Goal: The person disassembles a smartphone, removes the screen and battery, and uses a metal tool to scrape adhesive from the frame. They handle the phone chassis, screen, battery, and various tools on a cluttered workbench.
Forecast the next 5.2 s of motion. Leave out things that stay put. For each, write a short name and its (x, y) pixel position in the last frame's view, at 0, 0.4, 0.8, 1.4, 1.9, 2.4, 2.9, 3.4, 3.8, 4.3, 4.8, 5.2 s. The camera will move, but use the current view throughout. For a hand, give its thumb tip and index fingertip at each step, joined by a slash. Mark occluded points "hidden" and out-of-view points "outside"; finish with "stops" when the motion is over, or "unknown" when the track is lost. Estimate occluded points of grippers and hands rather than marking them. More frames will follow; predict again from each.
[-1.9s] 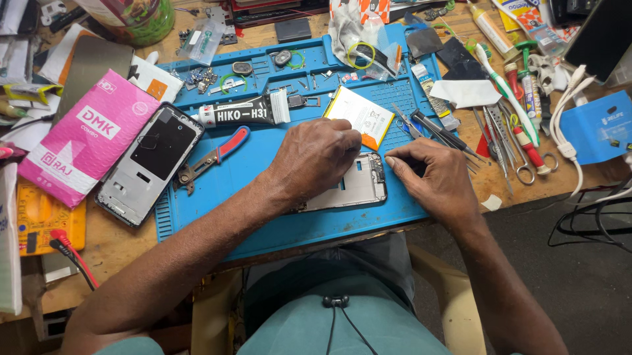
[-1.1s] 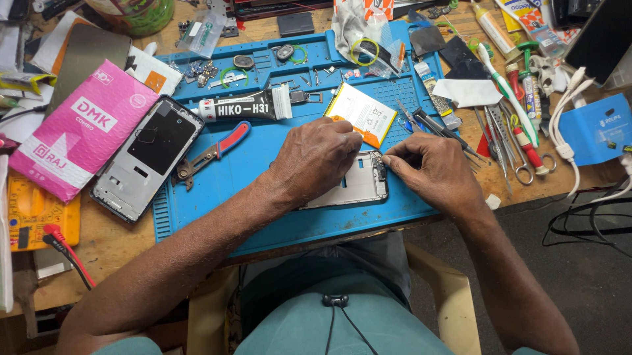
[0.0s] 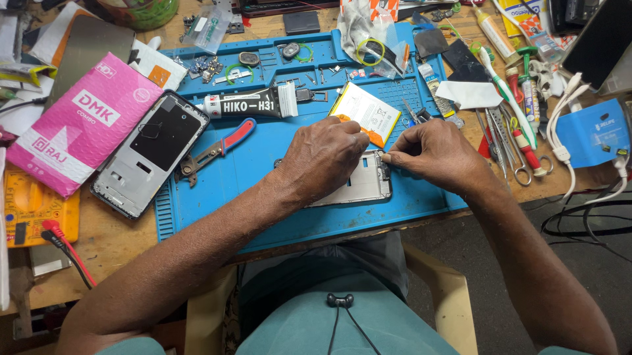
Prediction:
left hand: (358, 151)/(355, 148) (359, 148)/(356, 147) (360, 149)/(356, 147) (359, 152)/(357, 149) (359, 150)/(355, 148) (359, 150)/(355, 149) (360, 150)/(354, 150) (368, 157)/(365, 152) (369, 153)/(371, 151) (366, 144)/(363, 139) (379, 145)/(374, 141) (390, 146)/(378, 154)

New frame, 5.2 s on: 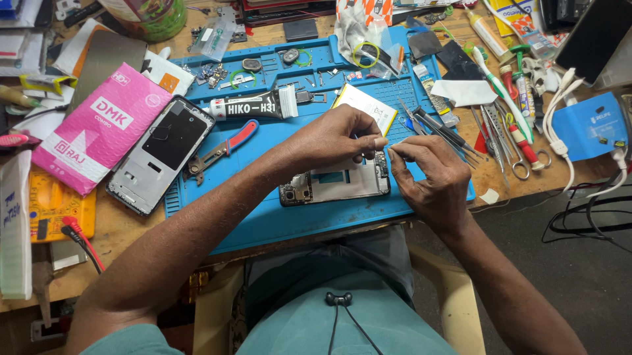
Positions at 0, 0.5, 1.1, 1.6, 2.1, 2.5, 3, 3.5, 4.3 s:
silver phone chassis with circuit board: (334, 179) (334, 179) (342, 183) (344, 183) (345, 184) (346, 185) (347, 186) (346, 186) (336, 179)
left hand: (387, 144)/(376, 152) (378, 148)/(369, 145) (376, 155)/(375, 152) (377, 155)/(370, 155) (374, 154)/(370, 154) (370, 155)/(373, 152) (375, 153)/(374, 152) (375, 152)/(377, 152) (362, 148)/(363, 144)
right hand: (391, 154)/(397, 148) (399, 151)/(404, 142) (397, 155)/(397, 147) (395, 157)/(394, 148) (386, 160)/(393, 156) (385, 161)/(396, 156) (388, 160)/(403, 162) (387, 160)/(405, 163) (389, 156)/(394, 150)

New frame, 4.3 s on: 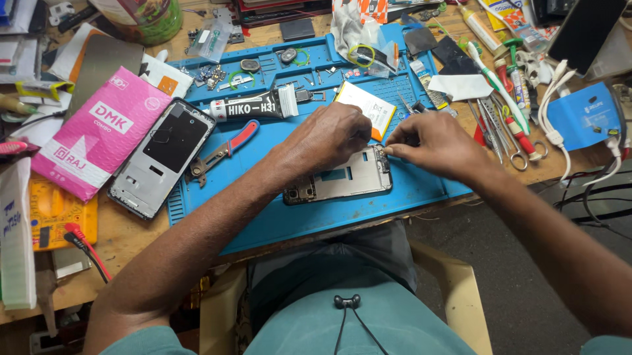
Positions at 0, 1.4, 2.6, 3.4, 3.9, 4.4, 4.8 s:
left hand: (363, 144)/(364, 140) (368, 144)/(361, 143) (315, 155)/(319, 146) (306, 214)/(297, 155) (301, 199)/(304, 144) (307, 199)/(304, 144) (308, 199)/(305, 146)
right hand: (389, 152)/(394, 145) (396, 175)/(380, 151) (382, 159)/(358, 145) (365, 162)/(331, 153) (353, 164)/(328, 149) (328, 152)/(324, 144) (328, 154)/(323, 145)

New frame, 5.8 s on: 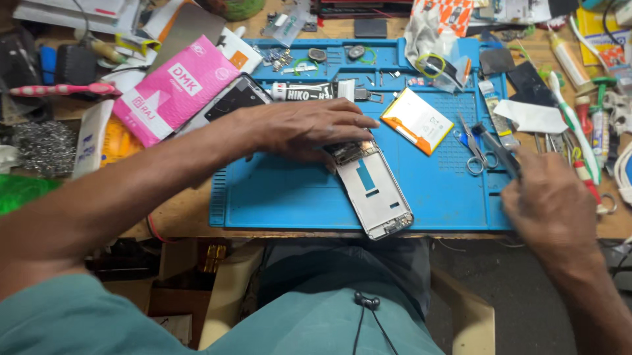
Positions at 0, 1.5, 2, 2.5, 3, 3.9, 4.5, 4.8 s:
metal tweezers: (506, 158) (434, 136) (434, 147) (435, 141) (431, 145) (432, 134) (433, 140) (427, 156)
left hand: (332, 171)/(374, 137) (390, 217)/(394, 169) (391, 217)/(395, 170) (390, 216)/(395, 168) (391, 216)/(395, 169) (360, 183)/(375, 148) (364, 171)/(374, 150) (363, 172)/(373, 148)
right hand: (517, 186)/(522, 155) (423, 138)/(435, 129) (419, 147)/(433, 139) (423, 142)/(437, 136) (419, 145)/(433, 138) (425, 135)/(437, 125) (422, 141)/(437, 133) (410, 156)/(424, 151)

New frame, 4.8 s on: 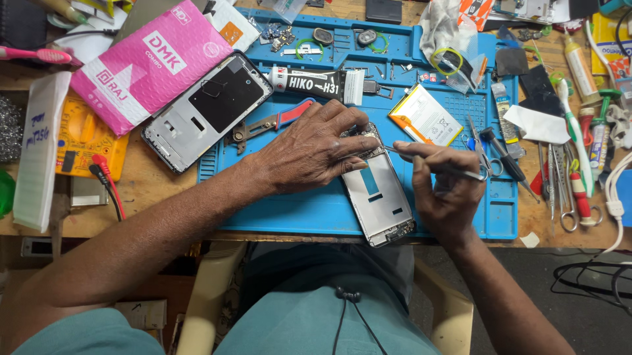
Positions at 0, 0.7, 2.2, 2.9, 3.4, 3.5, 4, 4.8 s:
metal tweezers: (439, 165) (434, 169) (445, 133) (444, 133) (445, 136) (446, 138) (445, 138) (441, 151)
right hand: (417, 160)/(433, 156) (414, 163)/(429, 162) (436, 131)/(450, 114) (435, 130)/(449, 114) (435, 133)/(451, 119) (433, 136)/(449, 124) (433, 137)/(449, 124) (421, 146)/(433, 142)

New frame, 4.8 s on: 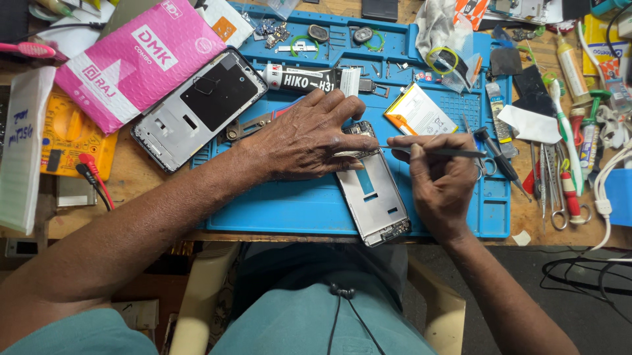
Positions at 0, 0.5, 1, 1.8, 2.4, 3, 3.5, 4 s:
metal tweezers: (436, 151) (448, 147) (437, 158) (442, 142) (443, 144) (426, 169) stops
left hand: (358, 171)/(375, 148) (358, 173)/(374, 140) (353, 168)/(366, 132) (356, 172)/(375, 144) (356, 169)/(376, 147) (356, 172)/(377, 148) (357, 173)/(377, 139) (358, 175)/(379, 144)
right hand: (417, 146)/(429, 142) (430, 143)/(446, 138) (417, 150)/(432, 144) (430, 139)/(446, 128) (430, 140)/(447, 131) (405, 164)/(419, 160) (409, 163)/(424, 160) (409, 163)/(424, 158)

